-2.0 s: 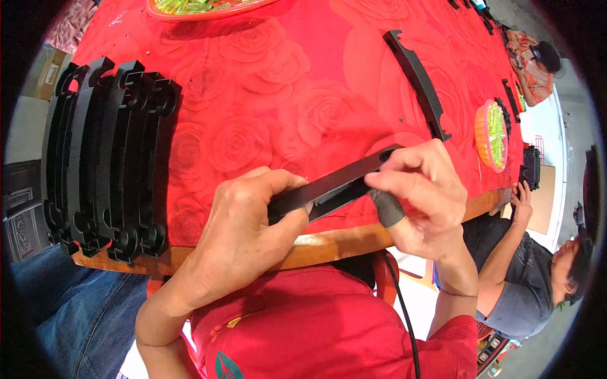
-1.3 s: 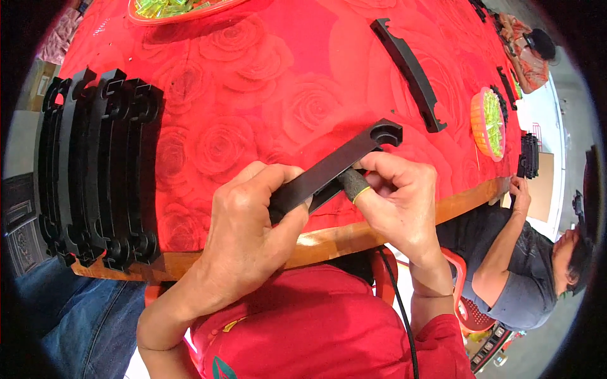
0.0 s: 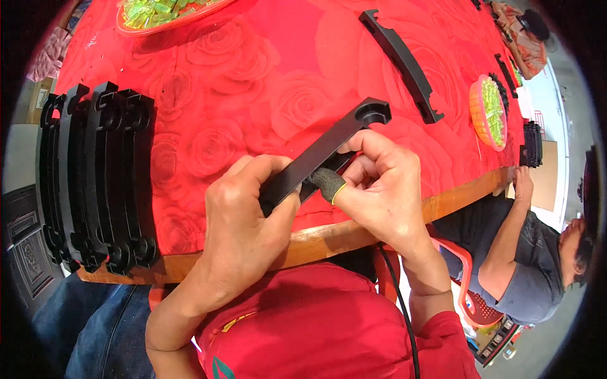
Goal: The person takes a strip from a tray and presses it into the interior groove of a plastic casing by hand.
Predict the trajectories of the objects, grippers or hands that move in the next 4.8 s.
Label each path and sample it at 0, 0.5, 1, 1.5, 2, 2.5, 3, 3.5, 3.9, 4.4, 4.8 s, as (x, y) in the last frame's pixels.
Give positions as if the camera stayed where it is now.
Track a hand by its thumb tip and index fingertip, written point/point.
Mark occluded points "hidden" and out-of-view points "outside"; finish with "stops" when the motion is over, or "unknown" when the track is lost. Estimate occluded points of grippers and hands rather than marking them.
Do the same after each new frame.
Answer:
black plastic casing: (316, 160) (310, 167) (305, 192) (302, 191) (304, 194) (302, 197) (300, 197) (305, 195) (303, 197) (304, 199) (304, 191)
left hand: (289, 192)/(284, 172) (278, 195)/(274, 181) (278, 210)/(278, 191) (277, 208)/(280, 185) (278, 214)/(284, 191) (280, 219)/(285, 204) (278, 217)/(284, 203) (285, 219)/(290, 201) (283, 219)/(289, 203) (283, 220)/(290, 205) (285, 217)/(292, 200)
right hand: (327, 182)/(333, 158) (337, 182)/(334, 158) (343, 198)/(325, 170) (334, 199)/(321, 175) (339, 204)/(323, 176) (331, 206)/(329, 186) (329, 204)/(329, 188) (341, 200)/(319, 183) (332, 205)/(327, 192) (333, 204)/(330, 192) (335, 192)/(315, 170)

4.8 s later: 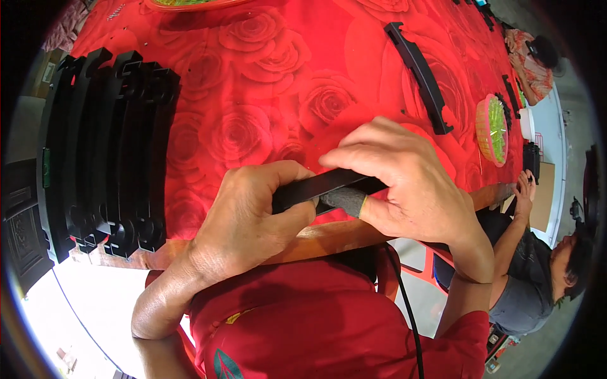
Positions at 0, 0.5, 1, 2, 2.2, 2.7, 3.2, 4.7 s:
black plastic casing: (322, 185) (337, 167) (340, 165) (321, 191) (319, 190) (319, 190) (318, 191) (316, 163)
left hand: (301, 209)/(308, 194) (301, 198)/(306, 182) (311, 198)/(315, 179) (288, 213)/(300, 197) (298, 210)/(303, 198) (300, 207)/(307, 197) (300, 210)/(306, 194) (309, 164)/(265, 80)
right hand: (352, 188)/(336, 165) (375, 181)/(379, 159) (358, 188)/(363, 162) (348, 198)/(331, 176) (343, 196)/(333, 178) (340, 200)/(339, 186) (352, 202)/(328, 178) (340, 180)/(323, 162)

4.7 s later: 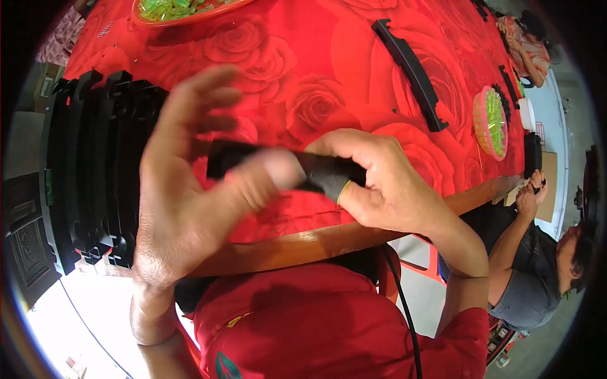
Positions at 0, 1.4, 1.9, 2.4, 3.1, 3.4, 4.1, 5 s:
black plastic casing: (305, 169) (284, 201) (291, 203) (291, 203) (292, 204) (289, 206) (288, 203) (296, 188)
left hand: (291, 174)/(246, 91) (276, 216)/(288, 193) (285, 215)/(293, 193) (285, 215)/(291, 197) (284, 215)/(293, 195) (280, 217)/(293, 197) (275, 216)/(282, 193) (288, 201)/(296, 178)
right hand: (330, 185)/(312, 168) (324, 197)/(312, 169) (330, 204)/(319, 186) (334, 204)/(315, 186) (332, 209)/(314, 190) (329, 212)/(312, 191) (329, 208)/(313, 189) (327, 198)/(321, 179)

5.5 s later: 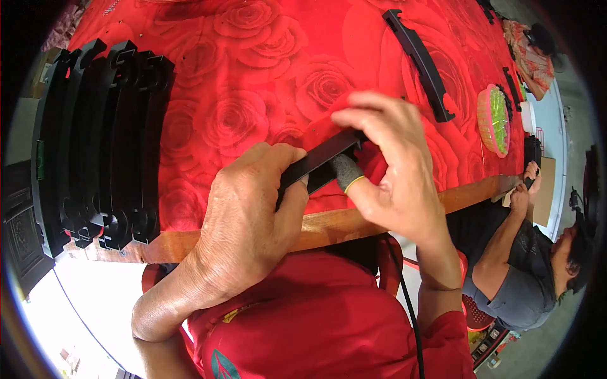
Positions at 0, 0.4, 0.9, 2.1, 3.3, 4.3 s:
black plastic casing: (296, 171) (294, 175) (291, 182) (292, 187) (292, 188) (288, 176)
left hand: (294, 179)/(297, 164) (294, 185)/(293, 168) (291, 190)/(292, 171) (285, 195)/(289, 177) (288, 201)/(290, 187) (269, 188)/(278, 169)
right hand: (353, 160)/(347, 122) (346, 173)/(329, 142) (344, 188)/(329, 153) (336, 191)/(318, 168) (334, 195)/(313, 176) (347, 161)/(342, 129)

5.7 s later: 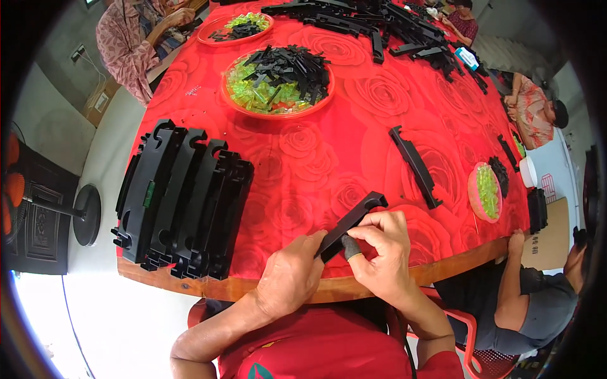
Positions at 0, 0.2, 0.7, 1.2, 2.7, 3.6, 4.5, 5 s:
black plastic casing: (336, 237) (332, 235) (339, 239) (340, 234) (334, 248) (328, 251) stops
left hand: (315, 256)/(322, 235) (311, 254)/(319, 235) (318, 254)/(326, 227) (325, 254)/(331, 233) (327, 255)/(332, 241) (326, 257)/(323, 247) stops
right hand: (352, 244)/(351, 232) (350, 240)/(350, 227) (356, 239)/(358, 228) (358, 236)/(358, 223) (374, 235)/(370, 211) (361, 255)/(346, 243) (357, 257)/(343, 245) (355, 258)/(341, 244)

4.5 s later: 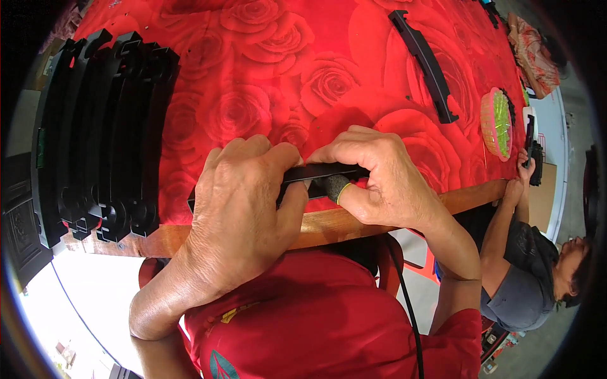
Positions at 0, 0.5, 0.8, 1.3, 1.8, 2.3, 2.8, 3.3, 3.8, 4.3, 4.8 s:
left hand: (290, 184)/(285, 176) (288, 187)/(289, 172) (287, 184)/(287, 172) (289, 184)/(290, 172) (290, 185)/(289, 173) (284, 187)/(289, 168) (290, 188)/(290, 176) (291, 189)/(289, 176) (290, 187)/(290, 175) (284, 183)/(285, 165) (261, 181)/(267, 159)
right hand: (339, 185)/(318, 165) (336, 185)/(314, 164) (332, 186)/(314, 163) (335, 185)/(314, 162) (337, 186)/(314, 164) (341, 184)/(315, 164) (339, 182)/(314, 166) (338, 184)/(312, 163) (341, 185)/(312, 166) (342, 182)/(312, 165) (359, 166)/(361, 134)

